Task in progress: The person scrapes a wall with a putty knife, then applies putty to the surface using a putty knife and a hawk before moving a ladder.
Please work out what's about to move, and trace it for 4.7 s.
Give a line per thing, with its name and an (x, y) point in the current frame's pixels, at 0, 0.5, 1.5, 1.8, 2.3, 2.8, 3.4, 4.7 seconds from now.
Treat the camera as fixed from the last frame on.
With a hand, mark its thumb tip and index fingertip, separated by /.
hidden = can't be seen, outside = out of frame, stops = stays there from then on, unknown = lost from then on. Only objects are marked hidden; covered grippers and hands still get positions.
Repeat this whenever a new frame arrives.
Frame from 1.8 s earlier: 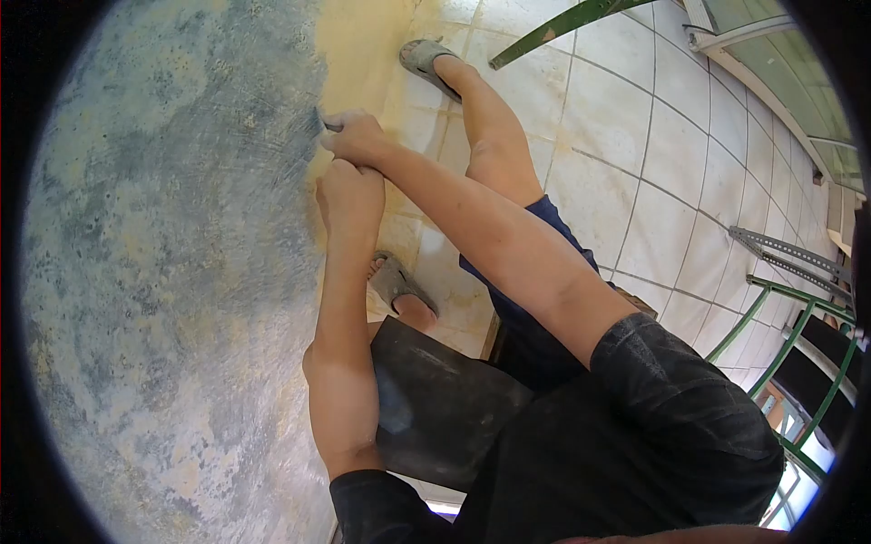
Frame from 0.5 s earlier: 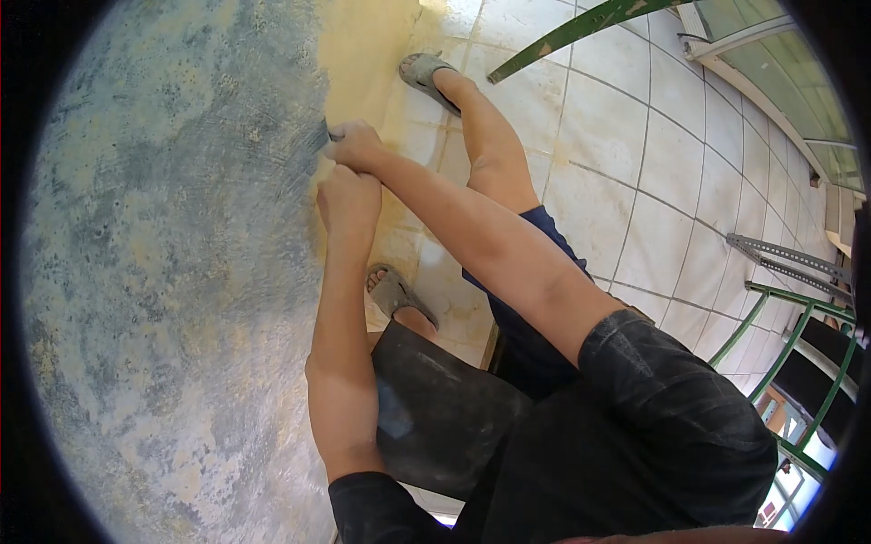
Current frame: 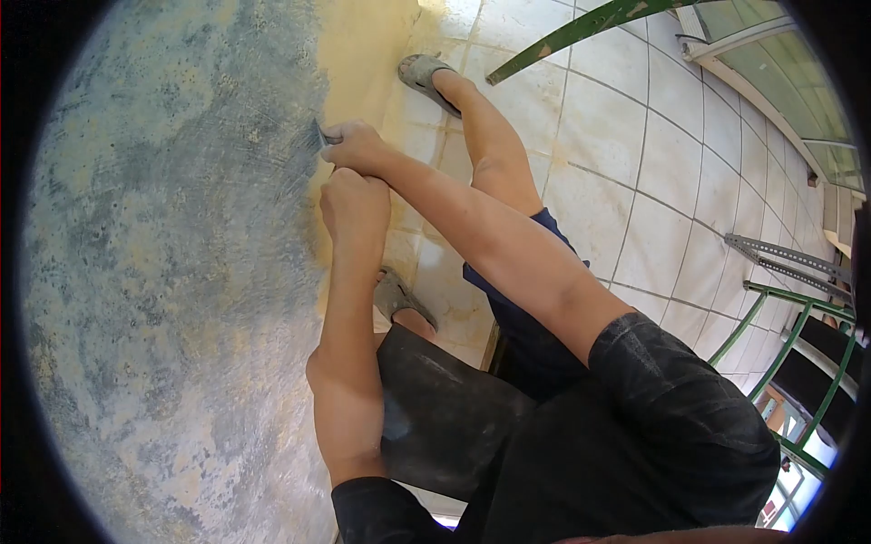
metal putty knife with pale handle: (328, 136) (336, 133) (330, 145) (331, 150) (335, 150) (330, 193) (338, 225) (266, 347)
left hand: (364, 169)/(358, 178) (374, 173)/(363, 182) (369, 180)/(362, 189) (370, 183)/(361, 193) (369, 185)/(361, 195) (349, 235)/(335, 236) (335, 250)/(316, 248) (214, 335)/(245, 325)
right hand: (326, 153)/(330, 149) (331, 152)/(337, 150) (329, 157)/(338, 153) (331, 162)/(337, 160) (336, 166)/(337, 164) (325, 218)/(328, 208) (335, 228)/(332, 233) (291, 386)/(310, 369)

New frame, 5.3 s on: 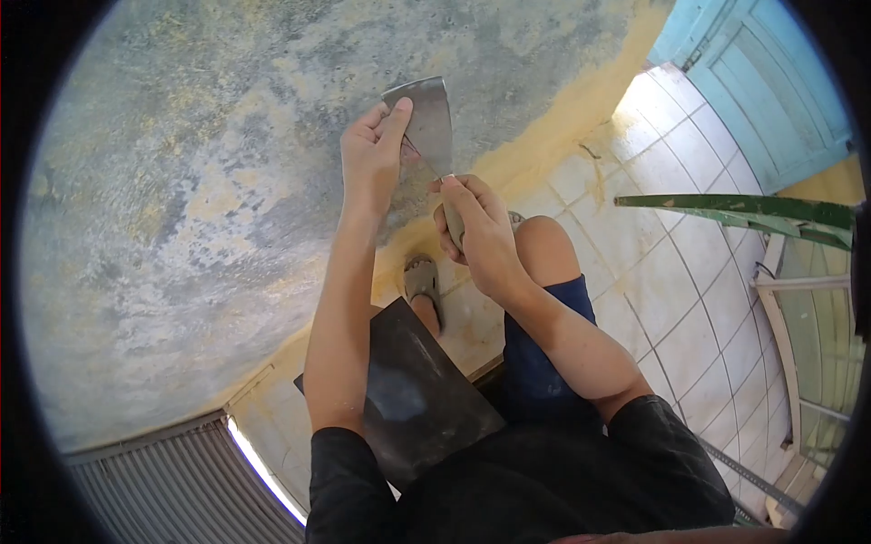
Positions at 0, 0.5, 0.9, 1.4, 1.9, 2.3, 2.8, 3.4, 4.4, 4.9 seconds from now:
right hand: (455, 177)/(436, 188) (441, 178)/(433, 176) (436, 178)/(435, 161) (437, 177)/(423, 170) (440, 178)/(416, 169) (437, 179)/(414, 171) (428, 181)/(412, 191) (432, 174)/(409, 193) (433, 179)/(410, 188) (433, 182)/(410, 190)

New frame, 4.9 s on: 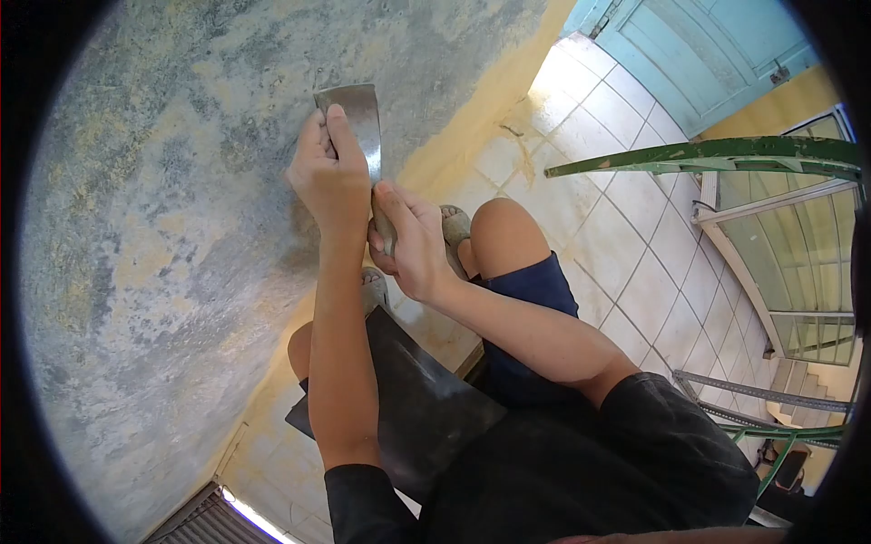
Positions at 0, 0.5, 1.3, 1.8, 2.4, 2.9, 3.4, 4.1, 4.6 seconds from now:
metal putty knife with pale handle: (366, 152) (368, 143) (386, 146) (402, 149) (401, 148) (400, 151) (403, 144) (399, 140) (374, 149)
left hand: (340, 107)/(344, 126) (341, 100)/(347, 122) (196, 440)/(233, 457) (352, 496)/(355, 500) (366, 472)/(368, 476) (367, 473)/(369, 478) (360, 472)/(362, 477) (439, 468)/(442, 472) (478, 476)/(481, 479)
right hand: (385, 186)/(361, 200) (387, 179)/(364, 195) (409, 177)/(386, 186) (425, 173)/(404, 178) (423, 173)/(408, 183) (421, 177)/(404, 184) (424, 174)/(409, 187) (424, 168)/(406, 173) (402, 179)/(383, 193)

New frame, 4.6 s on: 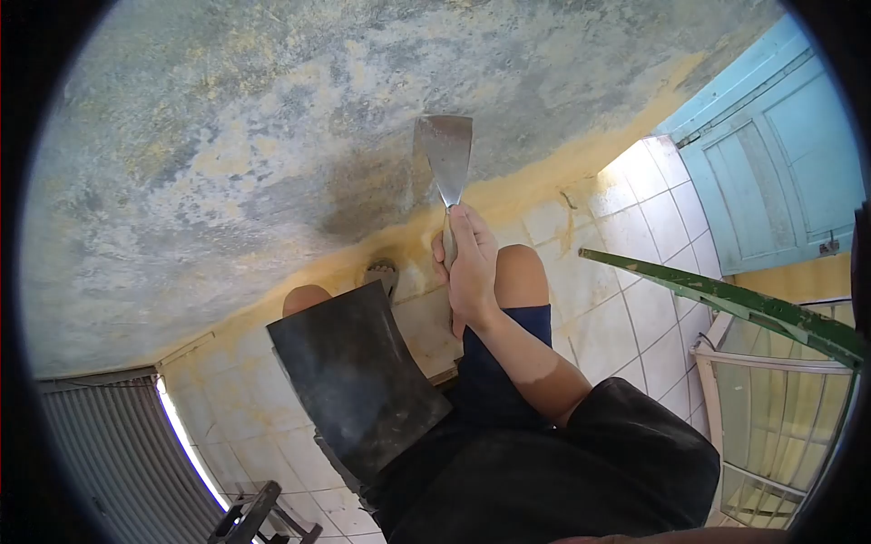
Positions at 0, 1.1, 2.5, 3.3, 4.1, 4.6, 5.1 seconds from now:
metal putty knife with pale handle: (449, 174) (359, 271) (275, 256) (242, 344) (388, 207) (496, 202) (405, 208)
large black sandpaper sheet: (357, 381) (373, 341) (336, 416) (353, 461) (336, 399) (324, 409) (328, 404)
small worn dark sandpaper piece: hidden (300, 385) (295, 348) (252, 356) hidden hidden hidden
left hand: (394, 479)/(396, 483) (286, 408)/(290, 397) (277, 360)/(295, 350) (245, 373)/(258, 365) (286, 388)/(282, 373) (281, 412)/(287, 406) (287, 398)/(289, 396)
right hand: (459, 208)/(440, 210) (369, 305)/(378, 294) (353, 353)/(365, 306) (341, 414)/(332, 363) (369, 268)/(389, 264) (479, 214)/(474, 227) (415, 240)/(414, 234)

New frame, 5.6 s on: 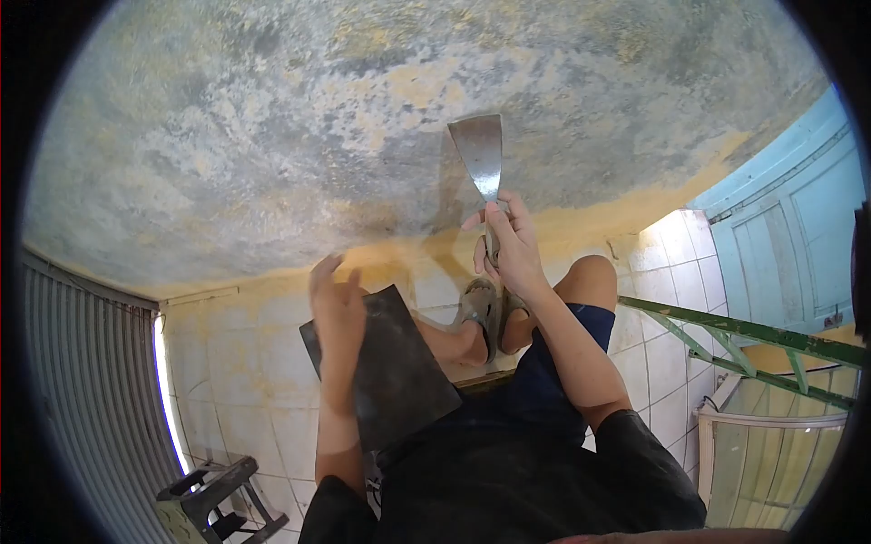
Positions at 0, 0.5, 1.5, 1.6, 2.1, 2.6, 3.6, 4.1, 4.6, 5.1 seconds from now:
metal putty knife with pale handle: (485, 173) (500, 162) (502, 156) (501, 155) (502, 155) (502, 157) (499, 152) (499, 152) (500, 156) (504, 149)
left hand: (355, 274)/(339, 260) (485, 132)/(482, 137) (491, 111)/(489, 118) stops
right hand: (494, 205)/(483, 200) (507, 195)/(504, 174) (508, 188)/(518, 157) (507, 189)/(516, 158) stops

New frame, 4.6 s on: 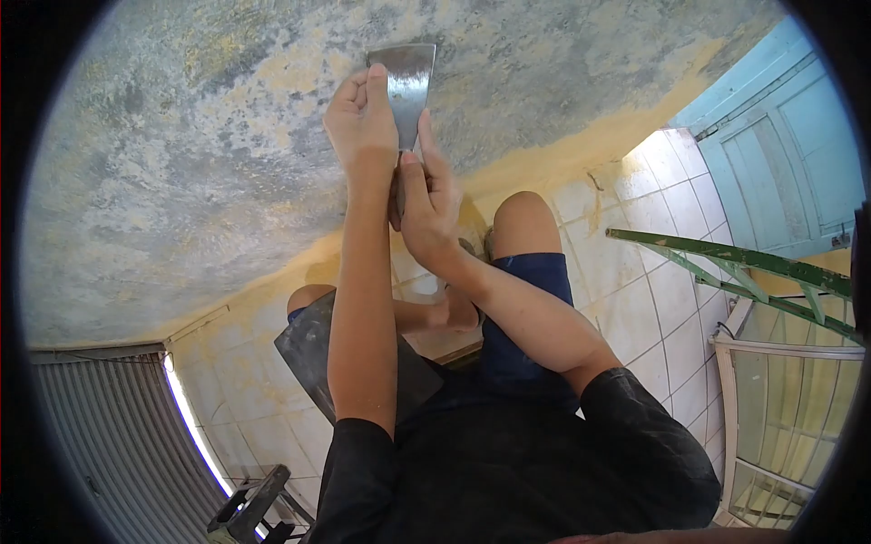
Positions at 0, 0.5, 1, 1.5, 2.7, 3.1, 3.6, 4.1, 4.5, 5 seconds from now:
metal putty knife with pale handle: (407, 116) (410, 106) (419, 88) (437, 104) (552, 241) (593, 229) (593, 160) (590, 191) (578, 220) (701, 161)
large black sandpaper sheet: (365, 366) (365, 366) (365, 366) (348, 362) (463, 221) (524, 200) (539, 174) (556, 213) (560, 265) (635, 213)
left hand: (374, 68)/(385, 75) (378, 66)/(386, 72) (375, 99)/(382, 108) (308, 355)/(275, 354) (495, 263)/(485, 252) (590, 235)/(570, 225) (590, 155)/(579, 156) (585, 189)/(583, 199) (588, 205)/(589, 225) (713, 149)/(695, 160)
right hand: (411, 160)/(420, 121) (414, 153)/(424, 114) (429, 138)/(449, 95) (430, 161)/(441, 159) (562, 279)/(550, 275) (589, 262)/(594, 262) (611, 165)/(615, 164) (620, 185)/(618, 187) (831, 322)/(836, 322) unknown

